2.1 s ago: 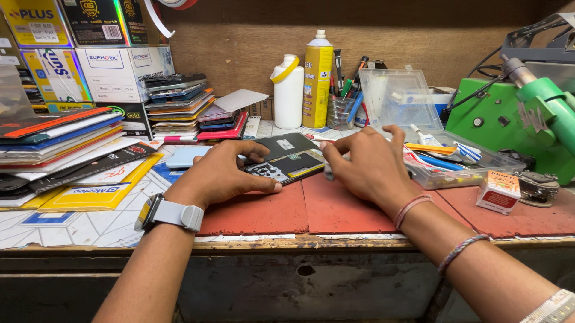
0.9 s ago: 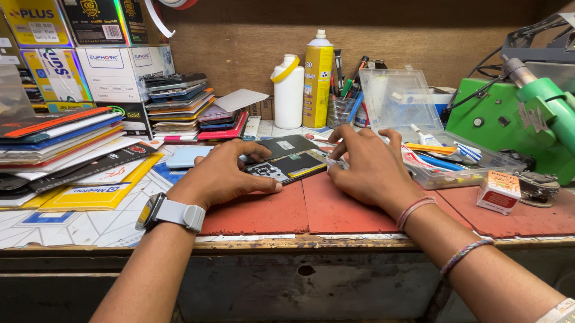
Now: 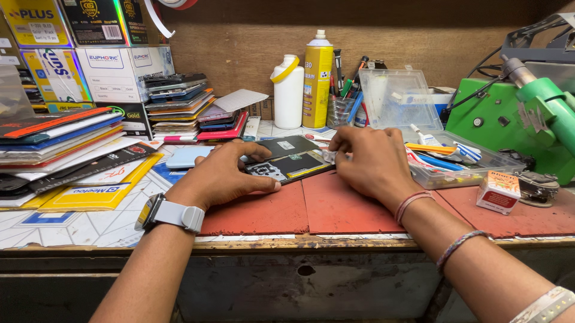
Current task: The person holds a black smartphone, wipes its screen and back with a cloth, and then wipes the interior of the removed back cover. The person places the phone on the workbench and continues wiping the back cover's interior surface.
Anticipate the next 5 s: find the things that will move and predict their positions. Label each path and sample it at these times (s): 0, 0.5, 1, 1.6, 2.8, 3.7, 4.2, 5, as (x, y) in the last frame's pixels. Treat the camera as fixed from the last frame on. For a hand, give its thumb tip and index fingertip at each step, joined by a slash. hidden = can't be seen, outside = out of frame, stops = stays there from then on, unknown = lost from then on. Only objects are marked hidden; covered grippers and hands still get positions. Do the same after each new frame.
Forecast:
black smartphone with open back: (287, 167) (283, 169) (264, 169) (269, 169) (274, 175) (288, 171) stops
stained white cloth: (329, 157) (303, 160) (265, 165) (265, 167) (273, 156) (306, 160) (318, 173) (319, 192)
left hand: (277, 191)/(266, 157) (276, 190)/(265, 157) (276, 189)/(262, 148) (277, 190)/(259, 148) (276, 193)/(264, 151) (282, 176)/(266, 150) (283, 176)/(277, 173) (282, 174)/(277, 172)
right hand: (341, 152)/(336, 151) (312, 170)/(300, 164) (283, 187)/(267, 139) (276, 185)/(270, 134) (273, 161)/(266, 157) (303, 146)/(305, 146) (320, 153)/(320, 158) (309, 175)/(317, 171)

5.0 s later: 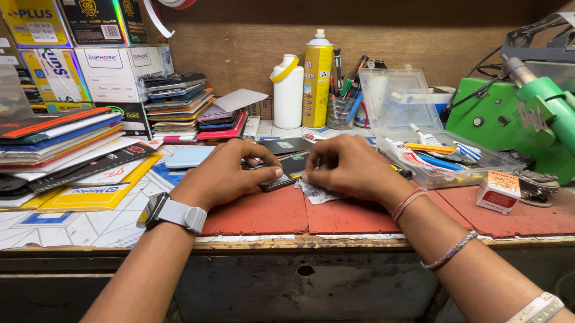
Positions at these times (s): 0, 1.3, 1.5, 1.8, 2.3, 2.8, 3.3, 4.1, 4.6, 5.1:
black smartphone with open back: (289, 168) (293, 148) (288, 167) (292, 166) (304, 145) (328, 124) (324, 132) (320, 133) (317, 130) (314, 129)
stained white cloth: (318, 192) (319, 193) (330, 183) (332, 202) stops
left hand: (282, 174)/(276, 172) (275, 152)/(259, 155) (277, 185)/(266, 160) (276, 191)/(271, 157) (281, 176)/(274, 132) (294, 205)/(297, 179) (298, 184)/(294, 172) (299, 158)/(289, 176) (292, 146)/(293, 163) (288, 141)/(293, 159)
right hand: (308, 175)/(316, 171) (323, 185)/(327, 183) (319, 167)/(320, 173) (318, 171)/(312, 138) (311, 166)/(322, 118) (328, 142)/(348, 128) (322, 151)/(344, 134) (320, 149)/(339, 139) (318, 144)/(336, 144) (315, 143)/(329, 144)

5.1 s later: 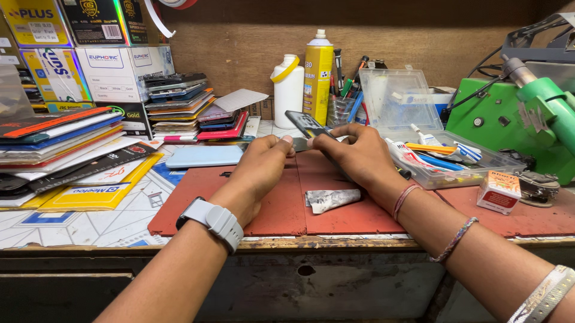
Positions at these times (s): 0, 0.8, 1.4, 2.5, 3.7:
black smartphone with open back: (313, 128) (301, 180) stops
tiny phone part: hidden (302, 134) (295, 137) (291, 115) (294, 115)
left hand: (287, 140)/(292, 158) (298, 134)/(299, 138) (293, 127)/(295, 139) (286, 114)/(291, 121) (291, 120)/(291, 119)
right hand: (314, 142)/(329, 143) (300, 152)/(301, 141) (303, 137)/(300, 133) (300, 111)/(295, 116) (301, 113)/(295, 117)

